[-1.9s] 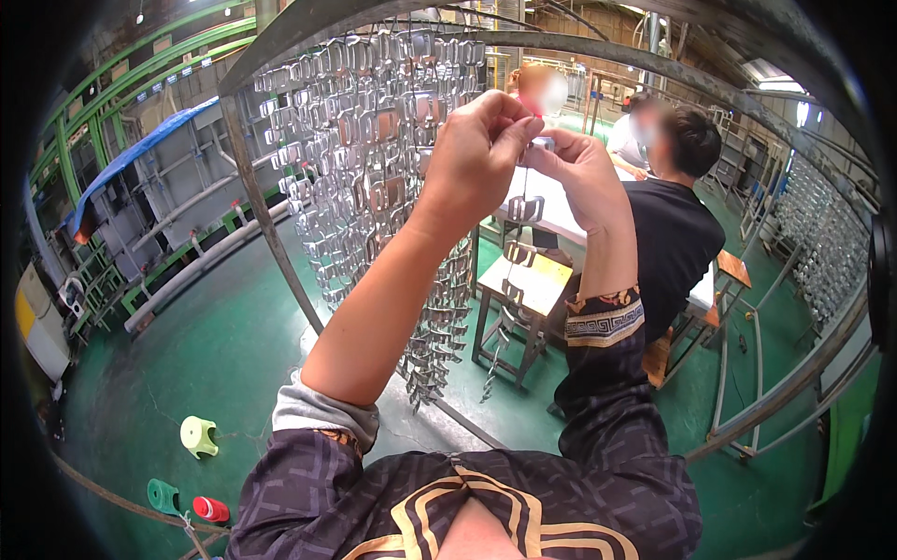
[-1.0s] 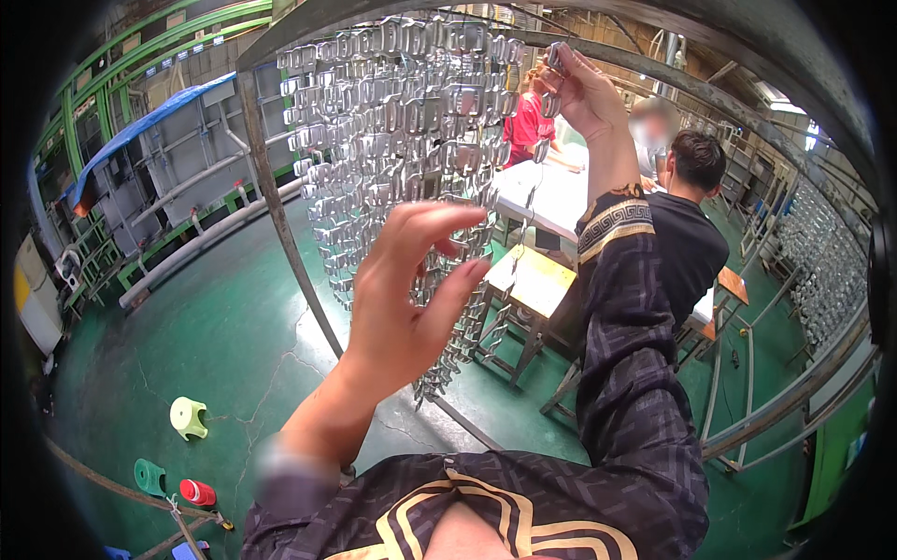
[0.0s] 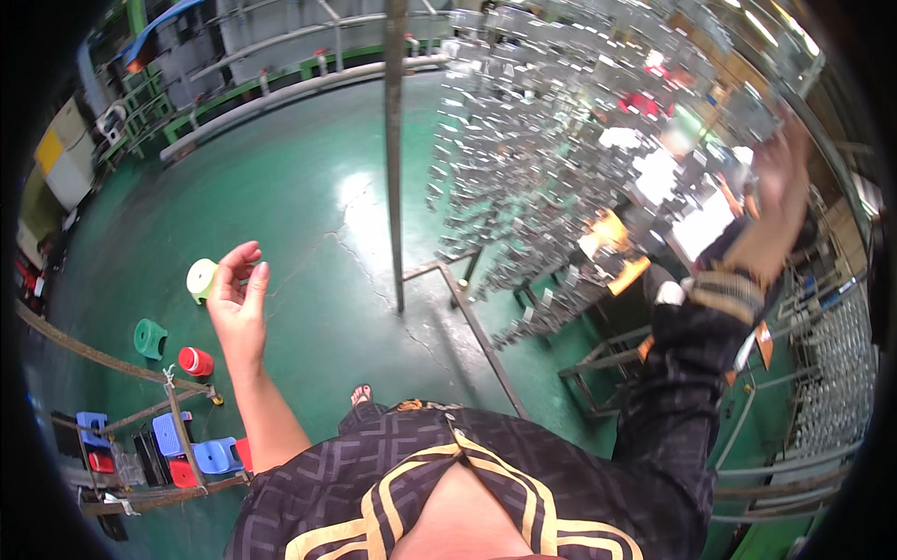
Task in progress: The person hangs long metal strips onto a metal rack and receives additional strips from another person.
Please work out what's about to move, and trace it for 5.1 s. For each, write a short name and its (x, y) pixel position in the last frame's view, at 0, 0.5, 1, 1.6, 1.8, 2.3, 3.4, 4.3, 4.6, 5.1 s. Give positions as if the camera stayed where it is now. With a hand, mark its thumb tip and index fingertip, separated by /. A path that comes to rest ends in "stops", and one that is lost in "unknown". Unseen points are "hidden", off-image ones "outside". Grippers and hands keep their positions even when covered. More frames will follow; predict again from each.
wire strip of metal buckles: hidden hidden (380, 15) (380, 15) (370, 19) (359, 25) (374, 44) (325, 116) (273, 187) (233, 320)
wire strip of metal buckles: hidden hidden (397, 10) (397, 10) (397, 10) (397, 10) (376, 33) (358, 29) (337, 68) (301, 144)
left hand: (264, 264)/(253, 245) (259, 138)/(260, 132) (303, 50)/(305, 50) outside outside outside outside outside outside (260, 41)/(269, 44)
right hand: (801, 133)/(782, 112) (304, 218)/(348, 163) (312, 64)/(316, 62) (356, 14)/(362, 13) (359, 2)/outside outside outside (301, 44)/(304, 44) (245, 98)/(244, 99) (167, 245)/(166, 250)

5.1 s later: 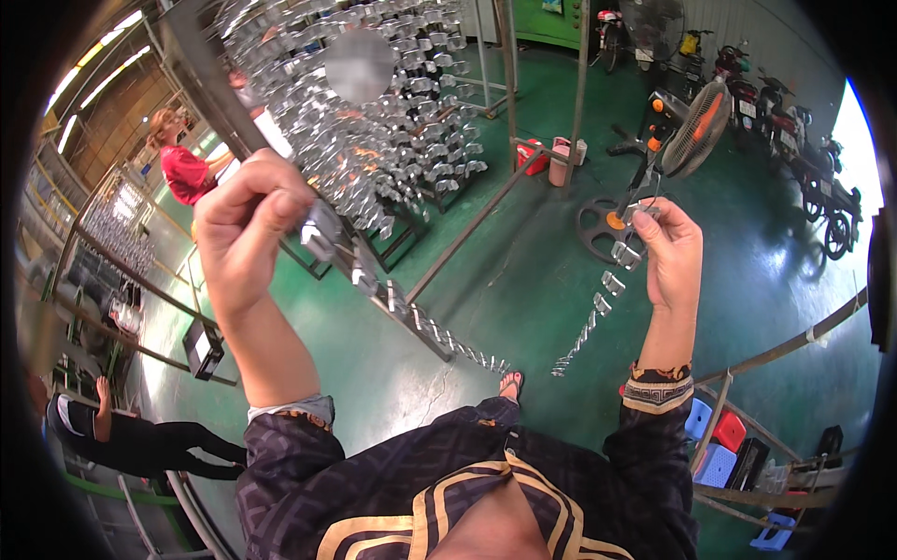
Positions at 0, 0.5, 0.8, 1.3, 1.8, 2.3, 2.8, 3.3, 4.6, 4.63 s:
wire strip of metal buckles: (603, 297) (597, 155) (566, 92) (500, 44) (444, 19) (414, 7) (405, 5) hidden hidden hidden
wire strip of metal buckles: (392, 298) (506, 125) (518, 84) (515, 58) (504, 52) (505, 55) (505, 59) (498, 46) (419, 32) (415, 31)
left hand: (294, 197)/(298, 196) (499, 63)/(494, 62) (513, 38)/(503, 41) (504, 24)/(500, 25) (495, 25)/(496, 21) (496, 29)/(496, 24) (494, 32)/(494, 27) (484, 15)/(483, 13) (474, 13)/outside (476, 12)/outside
right hand: (635, 215)/(638, 212) (610, 82)/(610, 79) (564, 44)/(564, 43) (490, 7)/(487, 8) outside outside outside outside outside outside

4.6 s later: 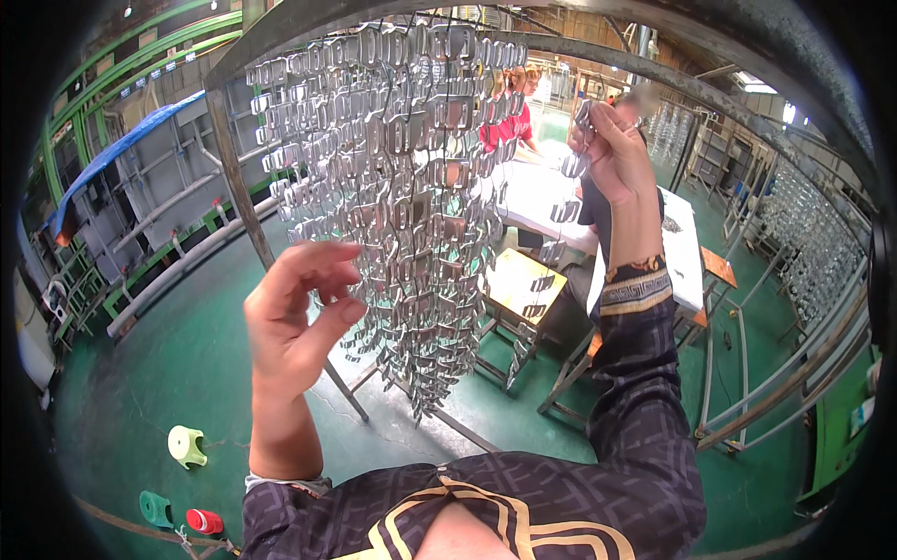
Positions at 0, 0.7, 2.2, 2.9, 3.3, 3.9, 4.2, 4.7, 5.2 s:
wire strip of metal buckles: (554, 249) (515, 180) hidden hidden hidden hidden hidden hidden hidden
wire strip of metal buckles: hidden hidden hidden (196, 174) (196, 174) (200, 168) (197, 168) (183, 157) (189, 163)
left hand: (363, 304)/(348, 249) (186, 329)/(173, 299) (179, 358)/(177, 350) (186, 286)/(188, 284) (187, 211)/(188, 211) (207, 146)/(206, 144) (207, 148)/(204, 150) (192, 148)/(192, 150) (200, 153)/(202, 151)
right hand: (599, 110)/(589, 106) (553, 46)/(541, 41) (389, 436)/(369, 371) (204, 273)/(208, 273) (217, 220)/(220, 221) (217, 175)/(220, 171) (209, 167)/(214, 161) (195, 158)/(196, 156) (200, 166)/(200, 166)

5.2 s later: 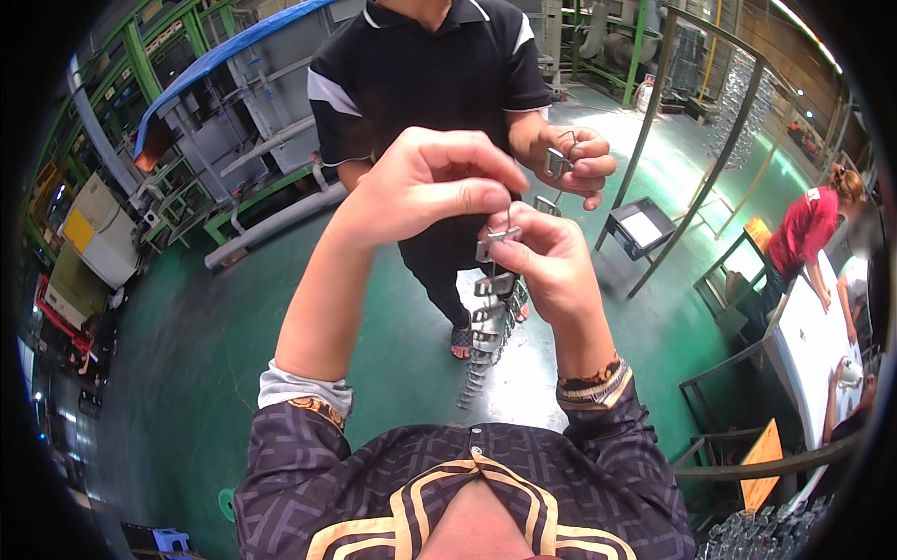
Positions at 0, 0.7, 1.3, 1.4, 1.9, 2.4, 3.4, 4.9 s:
wire strip of metal buckles: (486, 311) (606, 417) outside outside hidden hidden hidden hidden
wire strip of metal buckles: (544, 210) (568, 279) outside outside hidden hidden hidden hidden
left hand: (506, 193)/(517, 180) (580, 131)/(581, 129) outside outside unknown
right hand: (493, 247)/(493, 243) (616, 406)/(633, 392) outside outside unknown

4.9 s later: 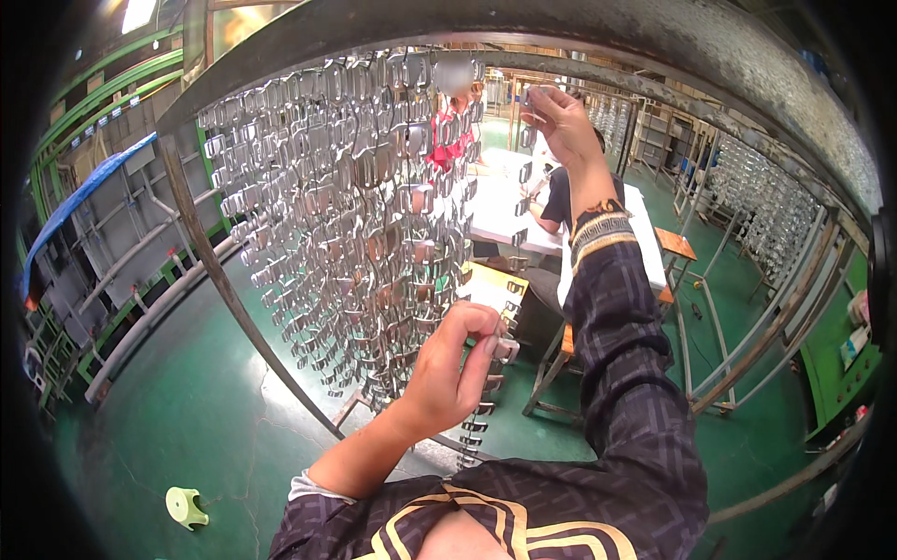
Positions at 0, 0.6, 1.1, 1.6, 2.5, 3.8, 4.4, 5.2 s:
wire strip of metal buckles: (520, 224) (471, 183) hidden hidden hidden hidden hidden hidden
wire strip of metal buckles: (485, 403) (462, 383) (458, 383) (486, 362) (514, 268) (484, 186) hidden hidden
left hand: (479, 340)/(489, 332) (459, 346)/(465, 336) (458, 334)/(464, 323) (498, 276)/(501, 269) (480, 313)/(477, 275) (357, 353)/(342, 329) (328, 361)/(306, 341) (253, 460)/(224, 440)
right hand: (537, 91)/(533, 91) (491, 59)/(488, 59) (498, 73)/(491, 73) (526, 268)/(514, 255) (546, 174)/(542, 167) (505, 63)/(497, 62) (520, 82)/(507, 76) (122, 289)/(120, 284)

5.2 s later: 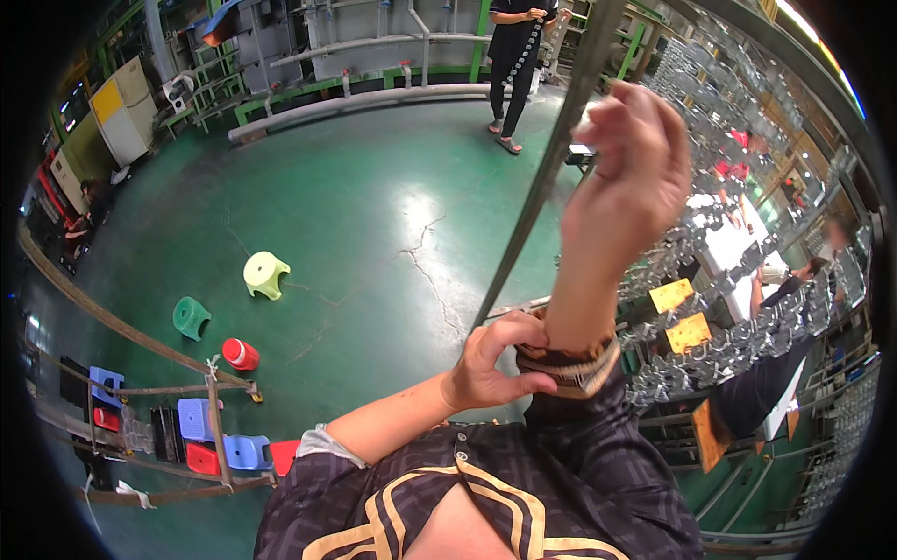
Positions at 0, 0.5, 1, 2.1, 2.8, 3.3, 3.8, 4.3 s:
wire strip of metal buckles: (524, 53) (524, 53) (524, 53) (380, 16) (378, 43) (402, 71) (424, 71) (425, 108)
wire strip of metal buckles: hidden (480, 43) (480, 43) (480, 43) (480, 43) (394, 29) stops
left hand: (553, 381)/(543, 342) (422, 232)/(421, 232) (473, 150)/(473, 147) (399, 9)/(393, 9) (393, 5)/(388, 6) (397, 11)/(398, 12) (403, 8)/(405, 9) outside
right hand: (651, 106)/(627, 88) (416, 98)/(412, 100) (400, 103)/(407, 99) (392, 26)/(397, 26) (390, 17)/(387, 17) (403, 38)/(404, 38) (426, 46)/(428, 44) (423, 57)/(427, 54)

